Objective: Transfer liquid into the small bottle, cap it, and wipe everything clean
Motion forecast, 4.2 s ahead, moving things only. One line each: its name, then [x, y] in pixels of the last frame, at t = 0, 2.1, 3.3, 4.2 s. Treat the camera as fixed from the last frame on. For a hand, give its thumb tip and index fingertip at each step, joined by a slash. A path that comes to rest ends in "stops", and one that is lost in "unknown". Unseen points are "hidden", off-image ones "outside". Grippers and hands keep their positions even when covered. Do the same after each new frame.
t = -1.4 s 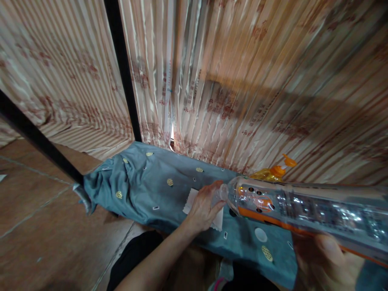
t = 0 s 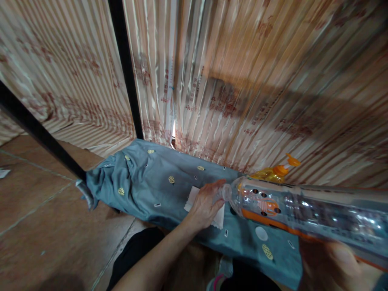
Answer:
large clear plastic bottle with orange label: [314, 214] [311, 200] [284, 267] [263, 247]
small clear bottle with pink label: [220, 196] [219, 192] [211, 190] [207, 193]
left hand: [225, 200]/[226, 181] [224, 196]/[221, 177] [221, 197]/[215, 176] [214, 211]/[200, 184]
right hand: [318, 235]/[343, 219] [303, 217]/[326, 203] [280, 267]/[262, 240] [264, 252]/[248, 233]

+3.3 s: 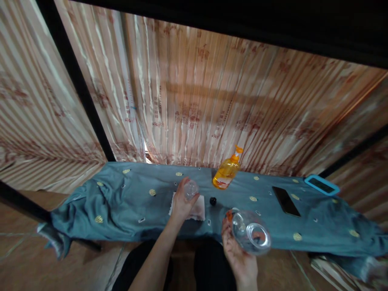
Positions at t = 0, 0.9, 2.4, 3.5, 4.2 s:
large clear plastic bottle with orange label: [250, 231] [235, 222] [170, 233] [154, 190] [153, 192]
small black cap: [213, 201] [213, 201] [211, 198] [216, 208] [194, 183]
left hand: [196, 194]/[188, 178] [191, 206]/[176, 188] [176, 247]/[163, 223] [160, 193]/[132, 177] [195, 198]/[191, 184]
right hand: [245, 231]/[233, 218] [234, 225]/[223, 216] [207, 199]/[209, 195] [212, 207]/[213, 203] [191, 189]/[191, 185]

